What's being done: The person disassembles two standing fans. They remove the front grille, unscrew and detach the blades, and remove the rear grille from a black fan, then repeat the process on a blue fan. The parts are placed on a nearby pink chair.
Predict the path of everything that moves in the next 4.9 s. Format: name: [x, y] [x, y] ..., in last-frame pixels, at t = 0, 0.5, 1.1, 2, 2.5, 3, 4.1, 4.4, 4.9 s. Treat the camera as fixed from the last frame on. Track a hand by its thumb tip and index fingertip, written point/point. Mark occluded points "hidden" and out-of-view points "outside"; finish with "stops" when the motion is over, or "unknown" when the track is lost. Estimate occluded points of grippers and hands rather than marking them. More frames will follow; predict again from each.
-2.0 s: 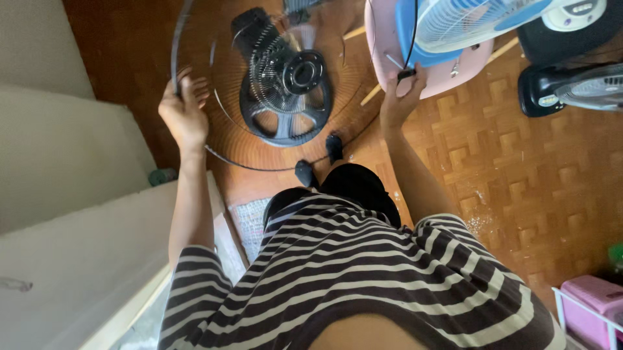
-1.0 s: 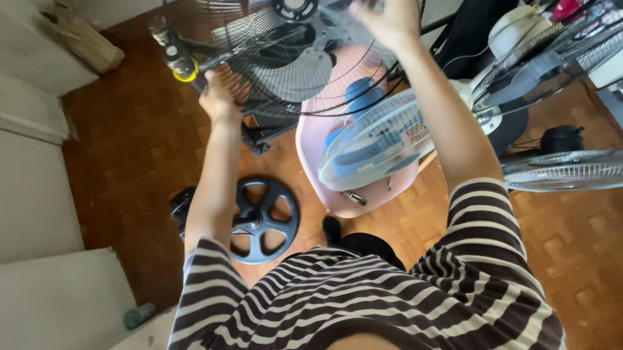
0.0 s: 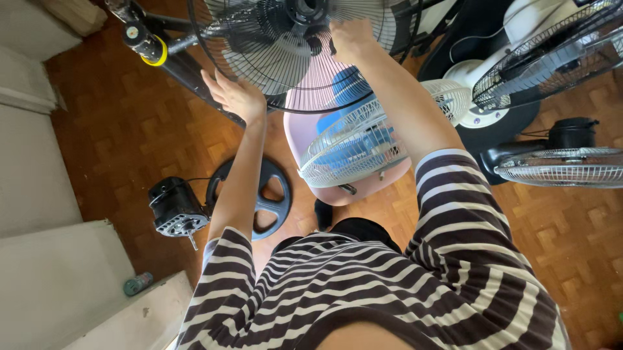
black wire fan grille: [304, 19] [299, 33] [307, 98] [307, 98] hidden hidden hidden hidden hidden
white front grille with blue badge: [375, 146] [375, 146] [375, 146] [352, 183] [346, 190] [345, 187] [334, 199] [335, 196] [338, 201]
left hand: [240, 82]/[216, 70] [243, 88]/[215, 84] [308, 174]/[310, 170] [252, 207]/[263, 212] [246, 206]/[256, 212] [247, 207]/[255, 208] [353, 210]/[309, 190] [354, 215]/[307, 193] [353, 214]/[307, 196]
right hand: [336, 59]/[338, 28] [334, 70]/[338, 41] [420, 183]/[422, 182] [451, 152]/[453, 148] [442, 141]/[439, 146] [437, 136]/[433, 141] [421, 145]/[430, 153] [420, 132]/[425, 145] [427, 133]/[422, 145]

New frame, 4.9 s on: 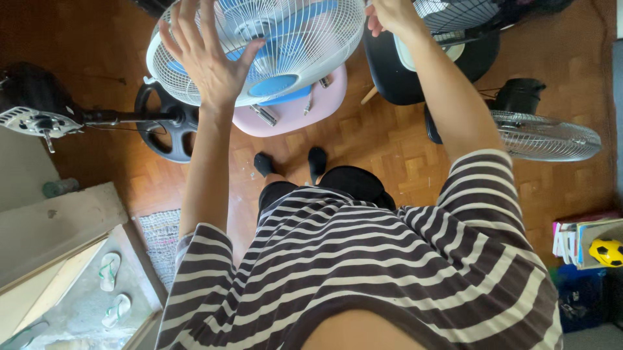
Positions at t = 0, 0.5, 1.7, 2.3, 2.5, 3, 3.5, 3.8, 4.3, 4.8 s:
white front grille with blue badge: [263, 51] [263, 42] [289, 57] [323, 80] [329, 84] [333, 82] [313, 51] [300, 48] [283, 50] [297, 42]
left hand: [267, 40]/outside [275, 38]/outside [152, 84]/[119, 73] [247, 93]/[257, 89] [249, 92]/[260, 88] [245, 93]/[256, 88] [209, 97]/[222, 88] [207, 103]/[219, 95] [186, 104]/[192, 95] [172, 108]/[194, 97]
right hand: outside/[371, 12] [352, 49]/[342, 60] [365, 56]/[358, 55] [397, 67]/[391, 60] [399, 68]/[390, 62] [401, 68]/[394, 62] [396, 54]/[393, 51] [386, 47]/[383, 45] [368, 49]/[366, 48] [377, 57]/[374, 57]

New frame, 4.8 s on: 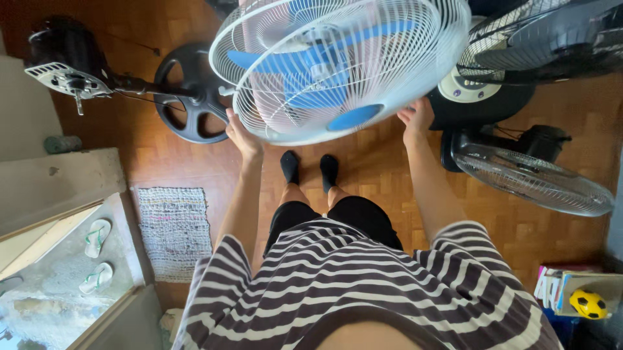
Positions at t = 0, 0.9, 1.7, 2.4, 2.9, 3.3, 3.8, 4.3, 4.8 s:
white front grille with blue badge: [352, 70] outside outside outside outside hidden hidden hidden hidden
blue three-blade fan propeller: [318, 56] [318, 56] [318, 56] [318, 56] [318, 56] [318, 56] outside outside outside
white blade cap nut: [319, 72] [319, 72] [319, 72] [319, 72] [319, 72] [319, 72] [365, 9] [364, 10] outside
left hand: [225, 109]/[246, 101] outside outside outside outside [279, 57]/[274, 53] [283, 37]/[284, 32] [284, 46]/[286, 43] [281, 43]/[283, 39]
right hand: [419, 96]/[414, 96] [534, 1]/outside outside outside outside [357, 50]/[367, 42] [344, 41]/[356, 52] [367, 49]/[355, 55] [358, 35]/[359, 43]

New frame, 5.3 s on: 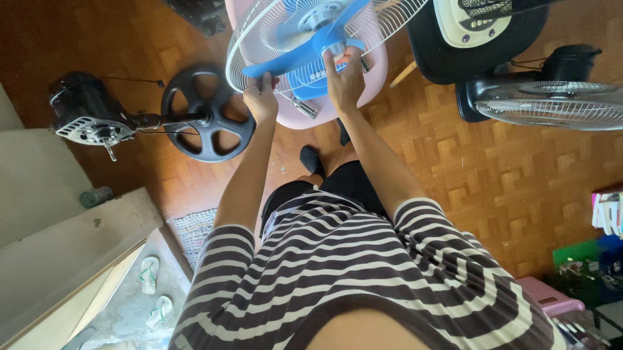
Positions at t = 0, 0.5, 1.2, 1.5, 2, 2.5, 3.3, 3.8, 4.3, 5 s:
right hand: [330, 54]/[341, 54] [336, 48]/[339, 56] [334, 47]/[339, 56] [325, 56]/[345, 50] [338, 47]/[337, 55] [338, 46]/[347, 50] [340, 46]/[345, 51] [325, 55]/[345, 47] [333, 46]/[341, 49] [324, 51]/[347, 47]

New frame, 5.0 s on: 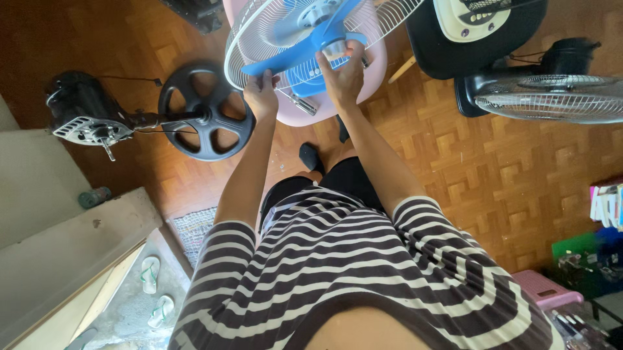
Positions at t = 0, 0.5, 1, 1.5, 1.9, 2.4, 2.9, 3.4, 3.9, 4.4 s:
white blade cap nut: [334, 50] [330, 52] [333, 54] [332, 55] [333, 57] [335, 55] [330, 59] [348, 73] hidden hidden
left hand: [266, 71]/[268, 69] [265, 72]/[266, 68] [264, 74]/[266, 70] [264, 76]/[266, 72] [266, 76]/[268, 73] [266, 76]/[267, 72] [266, 76]/[267, 72] [281, 81]/[281, 84] [277, 9]/outside [259, 8]/outside
right hand: [322, 49]/[345, 45] [341, 49]/[339, 55] [329, 53]/[342, 51] [322, 52]/[338, 53] [344, 48]/[322, 62] [330, 46]/[339, 48] [338, 45]/[326, 63] [360, 56]/[345, 60] [310, 44]/[340, 32] [313, 50]/[335, 45]

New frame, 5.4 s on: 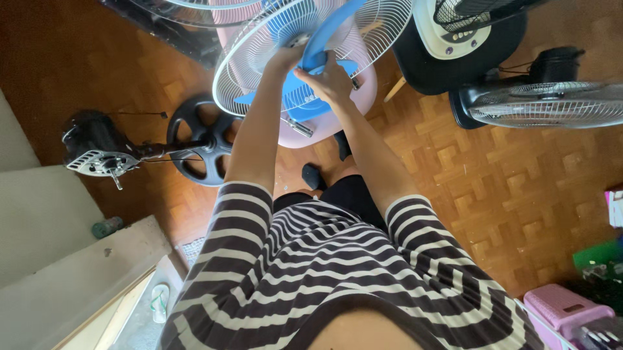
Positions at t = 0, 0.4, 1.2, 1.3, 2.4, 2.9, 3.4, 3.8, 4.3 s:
blue three-blade fan propeller: [312, 61] [311, 63] [351, 89] [366, 63] outside outside hidden hidden hidden
left hand: [312, 37]/[302, 37] [305, 38]/[294, 46] [313, 74]/[308, 92] [295, 102]/[300, 104] outside outside [222, 15]/outside [234, 12]/outside [232, 15]/outside
right hand: [296, 71]/[321, 57] [293, 75]/[320, 55] [331, 106]/[366, 79] [344, 82]/[387, 51] outside outside outside [330, 1]/[321, 16] outside/[305, 20]

